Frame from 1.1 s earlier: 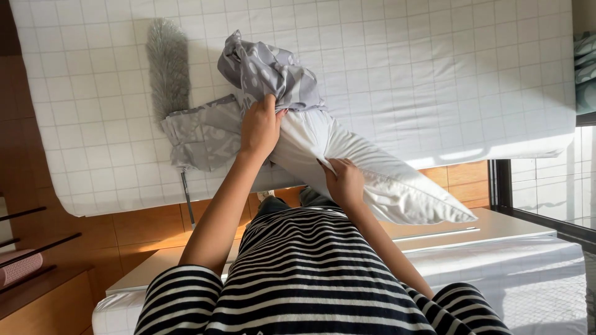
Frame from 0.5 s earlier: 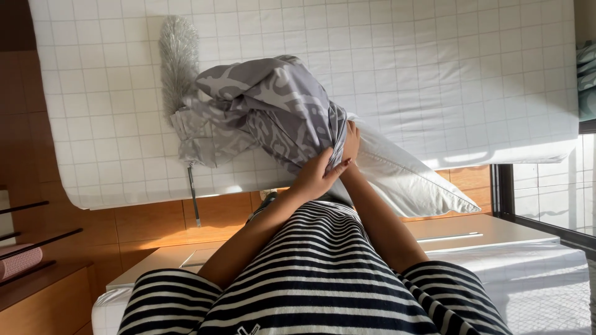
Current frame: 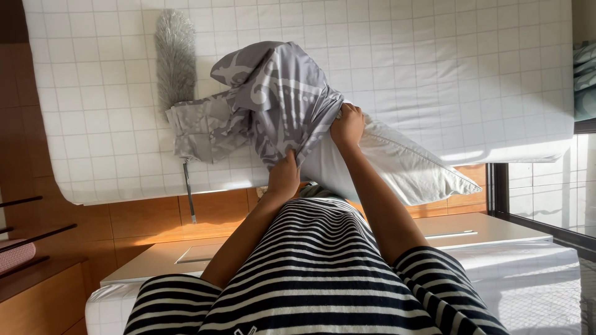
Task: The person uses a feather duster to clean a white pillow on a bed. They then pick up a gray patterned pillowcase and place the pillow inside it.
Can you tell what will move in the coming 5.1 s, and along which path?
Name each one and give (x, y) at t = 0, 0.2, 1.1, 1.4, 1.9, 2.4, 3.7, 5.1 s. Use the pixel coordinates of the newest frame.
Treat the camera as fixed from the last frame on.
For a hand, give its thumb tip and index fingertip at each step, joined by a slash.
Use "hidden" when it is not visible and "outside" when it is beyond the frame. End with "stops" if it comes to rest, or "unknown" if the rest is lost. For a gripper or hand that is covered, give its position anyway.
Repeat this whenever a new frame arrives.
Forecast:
white pillow: (377, 158) (380, 160) (379, 155) (372, 141) (354, 144) (355, 148) (317, 158) (352, 199)
gray patterned pillowcase: (284, 98) (284, 92) (302, 91) (290, 84) (284, 88) (275, 93) (245, 101) (238, 113)
left hand: (300, 167)/(292, 153) (314, 166)/(312, 143) (296, 161)/(291, 146) (319, 152)/(312, 133) (263, 164)/(245, 148) (323, 178)/(319, 163) (271, 167)/(242, 159) (347, 183)/(345, 166)
right hand: (339, 115)/(337, 108) (337, 118)/(349, 100) (333, 166)/(341, 150) (314, 176)/(311, 180) (324, 172)/(317, 172) (317, 165)/(316, 164) (358, 131)/(362, 139) (310, 169)/(313, 155)

